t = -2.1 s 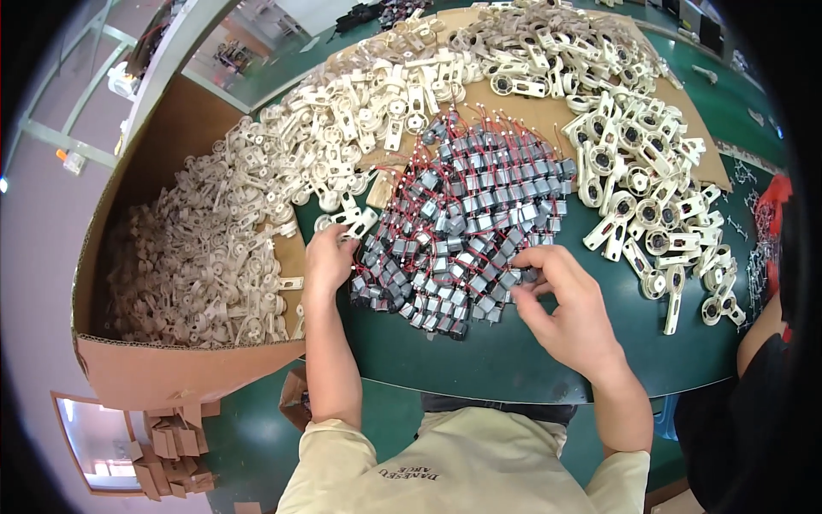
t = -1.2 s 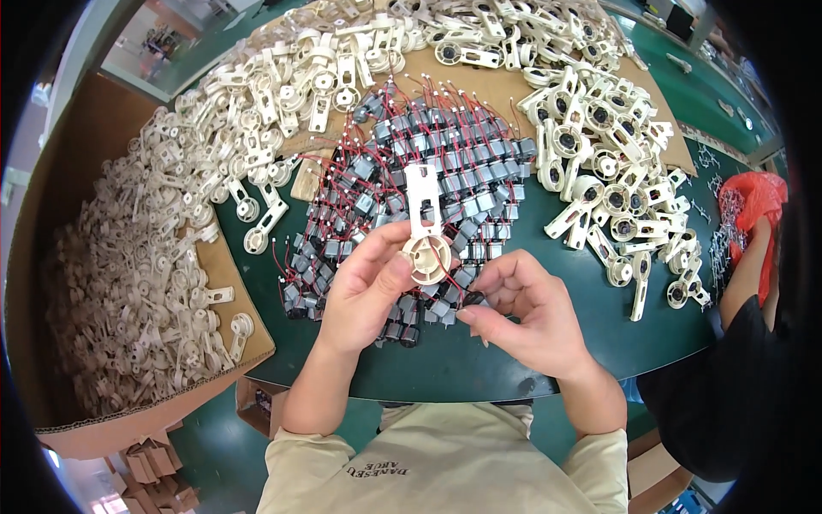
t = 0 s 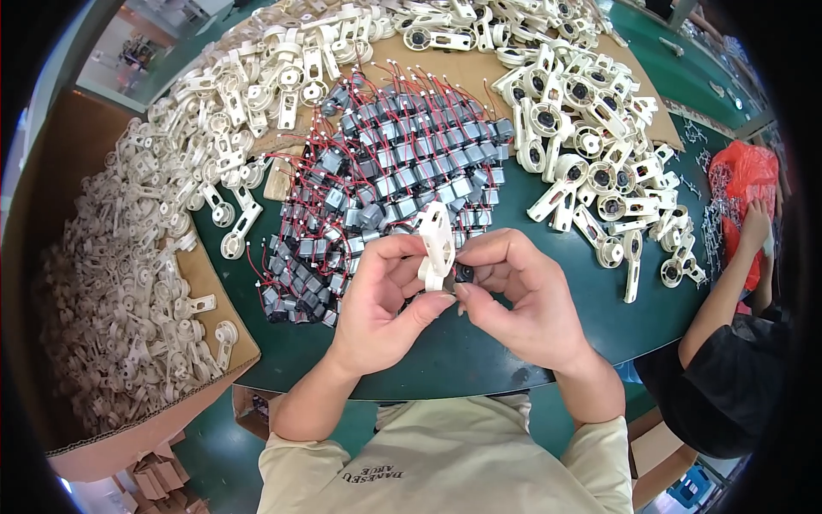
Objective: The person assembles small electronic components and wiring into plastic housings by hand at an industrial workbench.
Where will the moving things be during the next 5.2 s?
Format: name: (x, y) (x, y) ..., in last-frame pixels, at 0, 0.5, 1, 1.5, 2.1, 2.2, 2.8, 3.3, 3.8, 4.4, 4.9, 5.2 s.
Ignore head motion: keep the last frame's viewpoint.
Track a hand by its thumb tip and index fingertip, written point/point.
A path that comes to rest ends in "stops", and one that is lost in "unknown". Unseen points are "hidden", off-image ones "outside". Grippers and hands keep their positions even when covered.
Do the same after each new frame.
cream plastic housing: (435, 245) (423, 247) (415, 253) (414, 250) (433, 250) (441, 251) (436, 238) (426, 252) hidden hidden hidden hidden
small motor with red wires: (464, 272) (442, 285) (426, 283) (423, 284) (449, 278) (454, 280) (451, 272) (437, 289) hidden hidden hidden hidden
cream plastic housing: (240, 225) (240, 225) (240, 225) (240, 225) (240, 225) (240, 225) (240, 225) (240, 225) (236, 221) (260, 217) (285, 223) (312, 218)
left hand: (445, 301)/(423, 248) (439, 304)/(433, 250) (429, 291)/(437, 248) (424, 283)/(436, 252) (441, 291)/(440, 256) (444, 291)/(444, 258) (438, 291)/(435, 255) (443, 303)/(424, 279) (230, 235)/(214, 222) (245, 234)/(288, 201) (282, 241)/(317, 210) (332, 252)/(335, 221)
right hand: (462, 293)/(467, 260) (452, 303)/(456, 265) (458, 291)/(461, 263) (455, 296)/(457, 267) (458, 275)/(463, 255) (458, 272)/(463, 254) (457, 280)/(455, 249) (442, 292)/(448, 266) (580, 182)/(595, 148) (428, 320)/(417, 296) (456, 293)/(451, 268) (431, 313)/(431, 282)

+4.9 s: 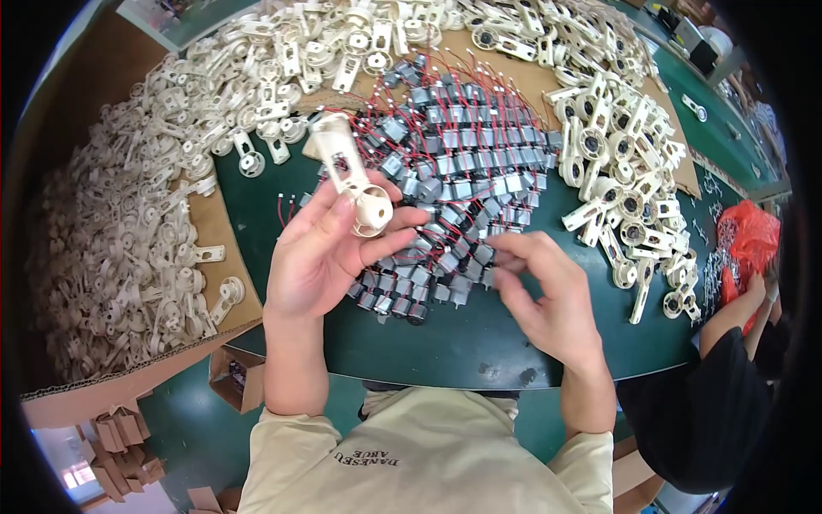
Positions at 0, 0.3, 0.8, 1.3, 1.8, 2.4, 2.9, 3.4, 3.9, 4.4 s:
cream plastic housing: (351, 175) (387, 176) (388, 186) (438, 192) (437, 194) (482, 226) (481, 227) (492, 236) (484, 215) (470, 235)
small motor with red wires: hidden (459, 279) (529, 257) (502, 274) (498, 276) (490, 266) (503, 259) (498, 261) (475, 253) (463, 269)
left hand: (340, 194)/(378, 172) (396, 214)/(395, 187) (367, 198)/(409, 163) (412, 218)/(440, 186) (414, 223)/(438, 189) (452, 271)/(461, 222) (466, 283)/(466, 223) (474, 281)/(474, 235) (473, 278)/(474, 217) (465, 272)/(476, 233)
right hand: (493, 282)/(496, 257) (459, 300)/(468, 268) (522, 268)/(518, 249) (501, 281)/(496, 270) (496, 285)/(491, 269) (494, 287)/(490, 241) (503, 272)/(505, 241) (499, 279)/(501, 248) (491, 277)/(496, 248) (489, 278)/(495, 251)

